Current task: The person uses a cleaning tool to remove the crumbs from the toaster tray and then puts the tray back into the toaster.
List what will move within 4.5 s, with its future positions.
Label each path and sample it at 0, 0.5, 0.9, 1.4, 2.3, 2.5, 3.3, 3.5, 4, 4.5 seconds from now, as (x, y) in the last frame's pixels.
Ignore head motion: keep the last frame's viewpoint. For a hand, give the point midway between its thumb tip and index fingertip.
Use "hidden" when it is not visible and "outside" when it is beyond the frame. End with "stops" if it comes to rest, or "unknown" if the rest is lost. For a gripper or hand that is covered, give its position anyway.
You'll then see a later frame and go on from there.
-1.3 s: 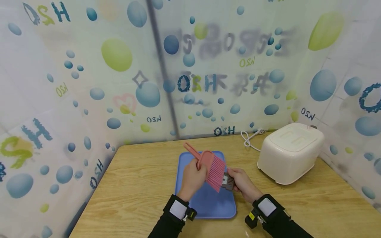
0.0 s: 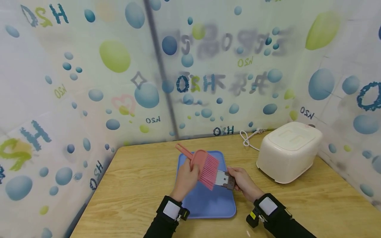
pink hand brush: (201, 163) (198, 163) (194, 162) (189, 161) (183, 161) (182, 160) (180, 160) (180, 160) (177, 159) (187, 154)
left hand: (201, 164) (199, 163) (195, 163) (189, 164) (183, 162) (182, 162) (181, 162) (180, 162) (178, 161) (186, 158)

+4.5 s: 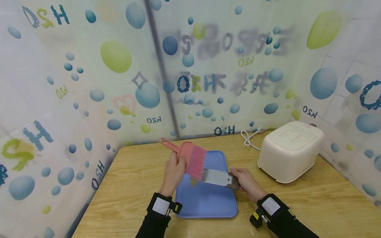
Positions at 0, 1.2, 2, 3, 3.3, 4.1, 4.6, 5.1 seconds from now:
pink hand brush: (188, 154) (211, 161) (211, 164) (207, 164) (205, 164) (197, 163) (194, 163) (192, 162)
metal crumb tray with brown handle: (216, 177) (228, 181) (228, 181) (225, 179) (223, 179) (218, 177) stops
left hand: (187, 157) (212, 161) (212, 164) (207, 164) (206, 164) (197, 164) (194, 164) (192, 164)

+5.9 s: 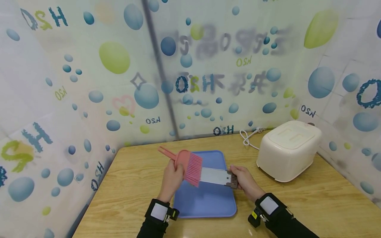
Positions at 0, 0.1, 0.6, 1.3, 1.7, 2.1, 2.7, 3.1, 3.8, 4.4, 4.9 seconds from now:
pink hand brush: (185, 162) (184, 162) (180, 161) (178, 162) (177, 161) (177, 161) (179, 160) (186, 158) (201, 156) stops
metal crumb tray with brown handle: (215, 176) (215, 176) (215, 176) (215, 176) (216, 176) (218, 174) (217, 175) (216, 174) (222, 174) stops
left hand: (185, 164) (184, 164) (181, 163) (179, 163) (178, 163) (178, 163) (181, 161) (187, 161) (202, 159) stops
right hand: (234, 168) (234, 168) (234, 169) (234, 169) (236, 168) (238, 168) (236, 168) (235, 167) (230, 165) stops

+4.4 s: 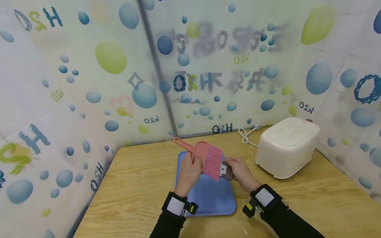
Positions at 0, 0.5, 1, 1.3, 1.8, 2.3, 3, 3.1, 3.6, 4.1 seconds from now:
pink hand brush: (203, 155) (201, 155) (195, 155) (190, 156) (182, 157) (177, 158) (174, 159) (174, 159) (173, 158) (177, 155)
metal crumb tray with brown handle: (223, 171) (222, 171) (218, 170) stops
left hand: (203, 155) (202, 156) (196, 157) (191, 158) (183, 160) (178, 161) (175, 162) (175, 162) (174, 161) (178, 159)

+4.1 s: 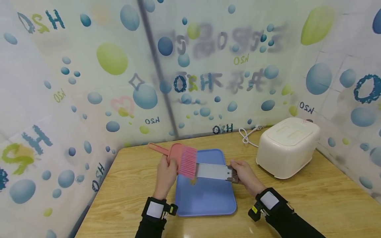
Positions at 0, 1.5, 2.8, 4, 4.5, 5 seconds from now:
pink hand brush: (177, 155) (207, 157) (192, 158) (182, 159) (179, 160) (178, 160)
metal crumb tray with brown handle: (216, 172) (224, 173) (215, 172) stops
left hand: (178, 159) (207, 157) (192, 159) (183, 160) (181, 160) (180, 161)

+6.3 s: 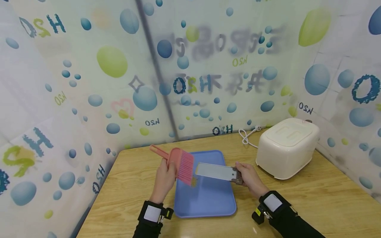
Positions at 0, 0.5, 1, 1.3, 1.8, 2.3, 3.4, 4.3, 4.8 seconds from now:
pink hand brush: (176, 161) (181, 157) (197, 156) (206, 157) (211, 159) (212, 160) (205, 161) (198, 161) (195, 161)
left hand: (178, 162) (181, 159) (197, 157) (205, 156) (211, 159) (212, 160) (205, 161) (198, 162) (195, 161)
right hand: (240, 165) (236, 165) (233, 165) stops

